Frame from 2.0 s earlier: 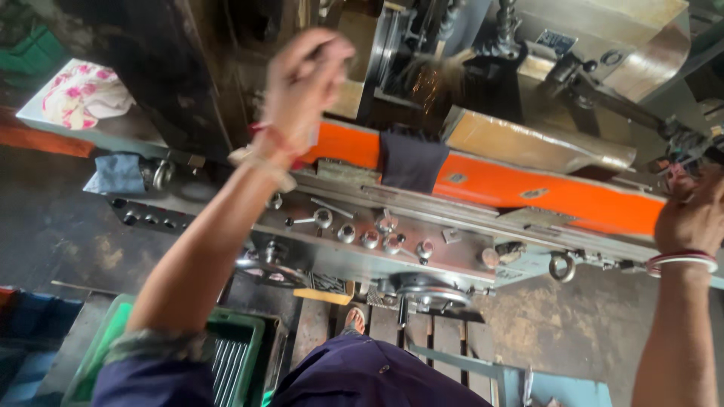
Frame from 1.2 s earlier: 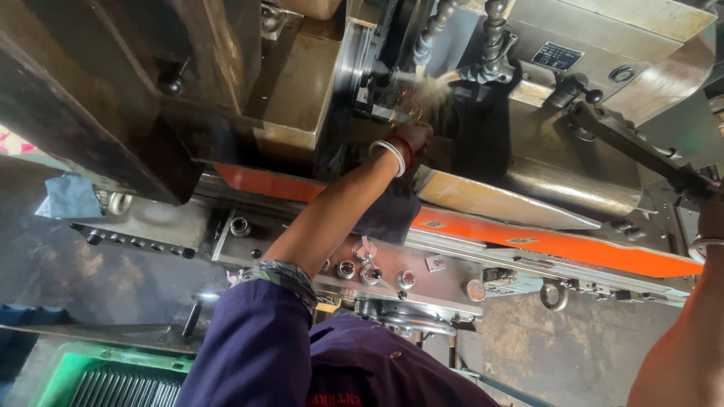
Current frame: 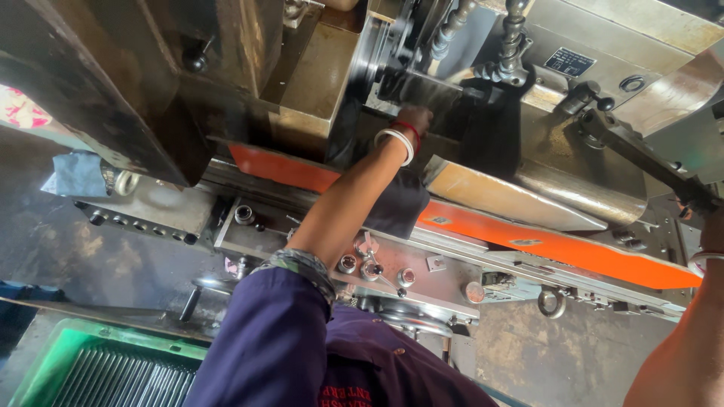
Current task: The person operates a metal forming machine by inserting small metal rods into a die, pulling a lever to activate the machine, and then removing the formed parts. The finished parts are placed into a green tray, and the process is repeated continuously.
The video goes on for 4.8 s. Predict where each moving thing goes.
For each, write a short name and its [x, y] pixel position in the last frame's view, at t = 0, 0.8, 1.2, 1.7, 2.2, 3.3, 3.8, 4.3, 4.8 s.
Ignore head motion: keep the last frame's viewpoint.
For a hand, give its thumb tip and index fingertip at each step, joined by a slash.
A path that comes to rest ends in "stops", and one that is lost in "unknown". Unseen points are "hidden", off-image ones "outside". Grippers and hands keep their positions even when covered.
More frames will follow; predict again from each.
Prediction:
steel rod: [436, 81] [436, 81] [436, 81] [445, 76] [444, 75] [408, 85] [429, 84] [429, 79] [429, 92]
steel rod: hidden [442, 122] [439, 121] [438, 123] [438, 120] [435, 94] [433, 81] stops
small metal drive clamp: hidden hidden [411, 66] [411, 66] [411, 66] [394, 84] stops
left hand: [438, 104]/[439, 108] [436, 59]/[440, 71] [429, 54]/[437, 70] [437, 59]/[440, 69] [422, 52]/[426, 65] [413, 64]/[418, 83] [415, 61]/[416, 64] [408, 64]/[413, 62] [411, 71]/[414, 67]

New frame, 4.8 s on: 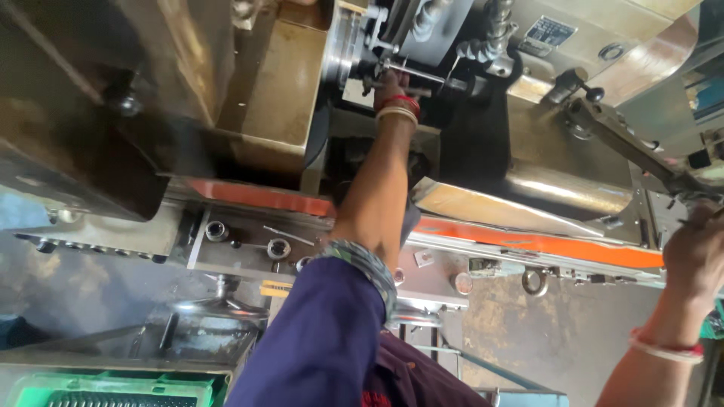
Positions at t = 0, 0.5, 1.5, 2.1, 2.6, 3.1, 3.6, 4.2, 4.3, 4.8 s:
steel rod: [412, 90] hidden hidden outside outside outside hidden hidden hidden hidden
small metal drive clamp: [373, 85] [326, 111] outside outside outside outside outside outside outside outside
small T-handle key: hidden hidden [85, 398] outside outside outside outside outside outside outside
left hand: [388, 61]/[390, 55] [383, 112]/[375, 101] [46, 393]/[70, 398] outside outside outside outside outside outside outside
right hand: [704, 225]/[702, 224] [295, 288]/[289, 266] [84, 392]/[104, 406] outside outside outside outside outside outside outside

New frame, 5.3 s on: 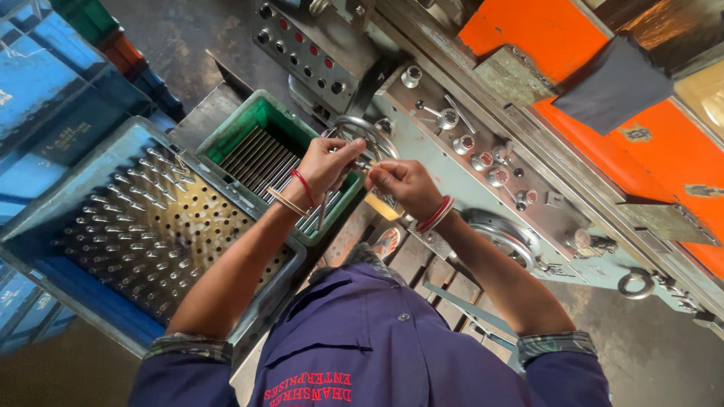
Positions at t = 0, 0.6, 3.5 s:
steel rod: [324, 203] [286, 152] hidden
small metal drive clamp: [351, 158] [288, 139] hidden
small T-handle key: [366, 167] [407, 189] hidden
left hand: [363, 144]/[359, 164] [276, 132]/[287, 134] [674, 8]/[668, 13]
right hand: [370, 177]/[375, 187] [405, 188]/[414, 207] outside

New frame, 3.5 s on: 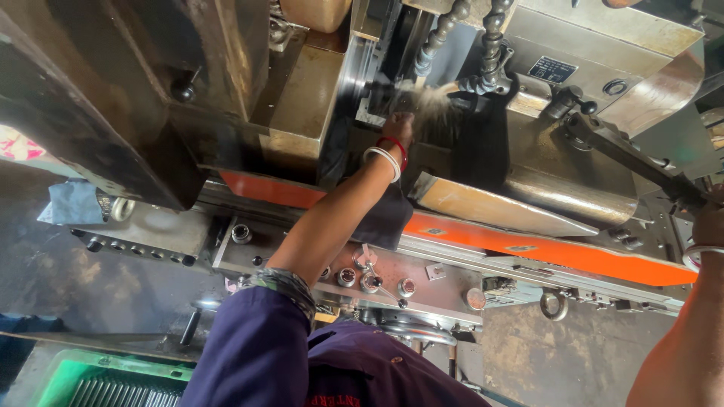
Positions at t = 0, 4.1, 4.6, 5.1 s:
steel rod: hidden [397, 108] [419, 111] [412, 111]
left hand: [417, 102]/[417, 105] [403, 83]/[402, 89] [399, 82]/[400, 79] [396, 76]/[405, 75]

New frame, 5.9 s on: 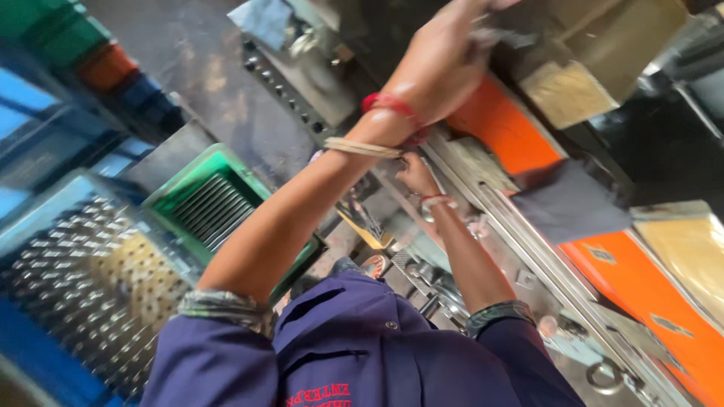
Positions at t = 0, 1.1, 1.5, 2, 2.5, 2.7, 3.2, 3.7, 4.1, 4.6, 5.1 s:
steel rod: hidden [214, 231] [212, 210] [228, 223] hidden hidden hidden hidden hidden hidden hidden
steel rod: hidden hidden hidden hidden hidden [106, 242] [205, 248] [218, 236] [226, 250] [227, 284] [221, 261]
small metal drive clamp: [492, 36] [227, 173] [84, 218] hidden hidden hidden [187, 228] [214, 227] [244, 238] [249, 273] [216, 209]
small T-handle key: hidden [248, 191] [228, 189] [233, 214] [237, 236] [224, 224] [234, 238] [271, 268] [266, 265] [253, 286] [314, 262]
left hand: [480, 44]/[491, 13] [227, 160]/[227, 180] [61, 206]/[85, 217] [73, 303]/[91, 308] [106, 233]/[113, 236] [109, 238]/[107, 249] [173, 218]/[193, 228] [226, 215]/[229, 213] [249, 232]/[258, 244] [251, 246]/[257, 264] [198, 202]/[213, 203]
right hand: [391, 175]/[397, 151] [242, 193]/[249, 193] [228, 209]/[224, 202] [235, 222]/[231, 223] [231, 242]/[231, 238] [221, 237]/[218, 228] [232, 248]/[249, 247] [261, 279]/[274, 267] [273, 281]/[270, 274] [256, 290]/[269, 299] [315, 266]/[326, 281]

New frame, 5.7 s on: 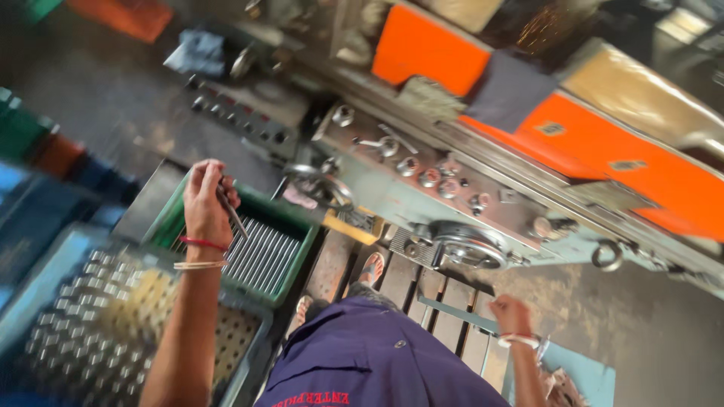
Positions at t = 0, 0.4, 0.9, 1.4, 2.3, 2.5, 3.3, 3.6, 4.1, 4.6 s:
steel rod: [232, 213] [394, 47] [539, 45] hidden hidden hidden hidden [566, 53] [557, 56] [559, 53]
small metal drive clamp: [219, 184] outside outside hidden hidden hidden hidden hidden hidden hidden
small T-handle key: [561, 231] [699, 242] hidden hidden hidden hidden hidden hidden hidden hidden
left hand: [215, 166]/[218, 168] outside outside [564, 22]/[559, 27] [563, 33]/[558, 36] [563, 33]/[558, 36] outside outside outside outside
right hand: [488, 300]/[494, 303] [685, 236]/[697, 236] outside outside outside outside outside outside outside outside

